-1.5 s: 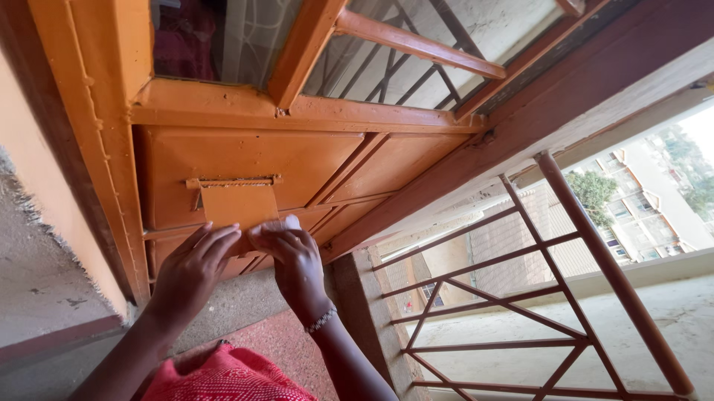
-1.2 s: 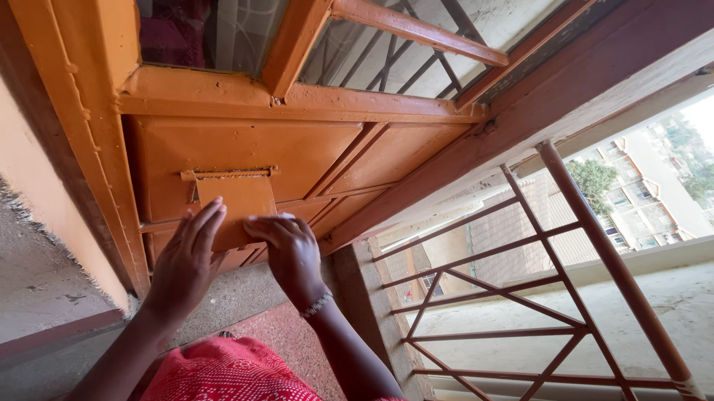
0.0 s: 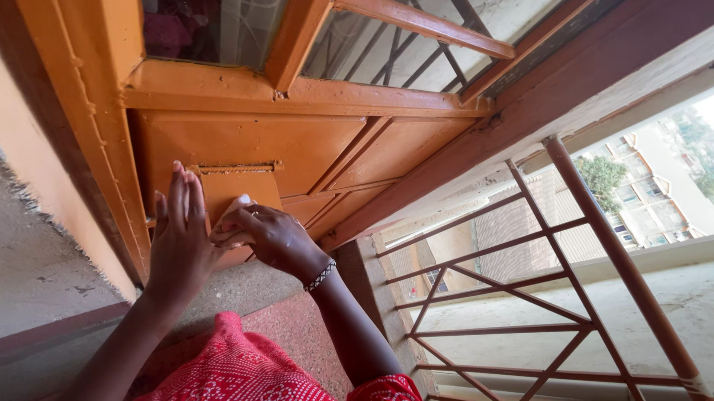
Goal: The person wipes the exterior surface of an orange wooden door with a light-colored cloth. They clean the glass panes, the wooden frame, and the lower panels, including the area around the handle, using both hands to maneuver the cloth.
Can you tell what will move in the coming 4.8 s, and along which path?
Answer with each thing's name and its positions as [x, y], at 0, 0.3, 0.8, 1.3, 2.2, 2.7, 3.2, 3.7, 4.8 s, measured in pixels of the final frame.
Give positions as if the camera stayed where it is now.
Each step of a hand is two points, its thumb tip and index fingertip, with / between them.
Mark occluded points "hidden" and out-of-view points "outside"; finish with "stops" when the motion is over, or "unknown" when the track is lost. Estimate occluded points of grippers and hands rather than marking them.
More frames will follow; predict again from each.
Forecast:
light-colored cloth: [231, 218] [272, 223] [299, 198] [264, 181] [207, 177] [246, 169] [290, 180] [306, 189] [254, 164]
small orange hinged door flap: [240, 206] [241, 206] [247, 206] [236, 207] [222, 214] [222, 204] [239, 204] [255, 154] [242, 141]
left hand: [237, 237]/[191, 179] [245, 240]/[189, 177] [237, 244]/[208, 180] [224, 240]/[222, 196] [203, 233]/[195, 189] [235, 244]/[176, 178] [242, 231]/[184, 162] [225, 142]/[245, 136] [204, 146]/[238, 129]
right hand: [239, 238]/[232, 224] [279, 238]/[275, 227] [296, 201]/[300, 189] [267, 190]/[264, 171] [212, 178]/[210, 165] [245, 171]/[247, 163] [290, 160]/[297, 147] [318, 192]/[314, 177] [247, 179]/[261, 153]

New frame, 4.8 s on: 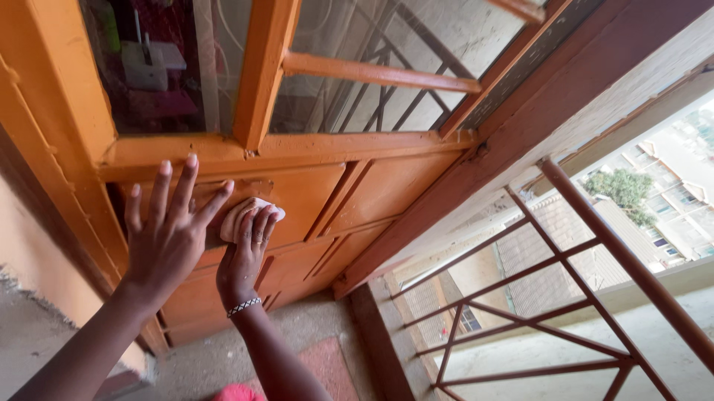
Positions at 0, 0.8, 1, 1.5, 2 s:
light-colored cloth: [248, 218] [237, 220] [256, 205] [237, 200] [210, 206]
small orange hinged door flap: [233, 198] [225, 199] [225, 206] [219, 206] [232, 198]
left hand: [196, 207]/[227, 188] [175, 250]/[186, 213] [173, 262]/[183, 227] [182, 268]/[187, 234] [168, 257]/[171, 220]
right hand: [242, 233]/[253, 207] [234, 238]/[232, 213] [246, 232]/[263, 196] [228, 225]/[237, 186] [186, 236]/[187, 212]

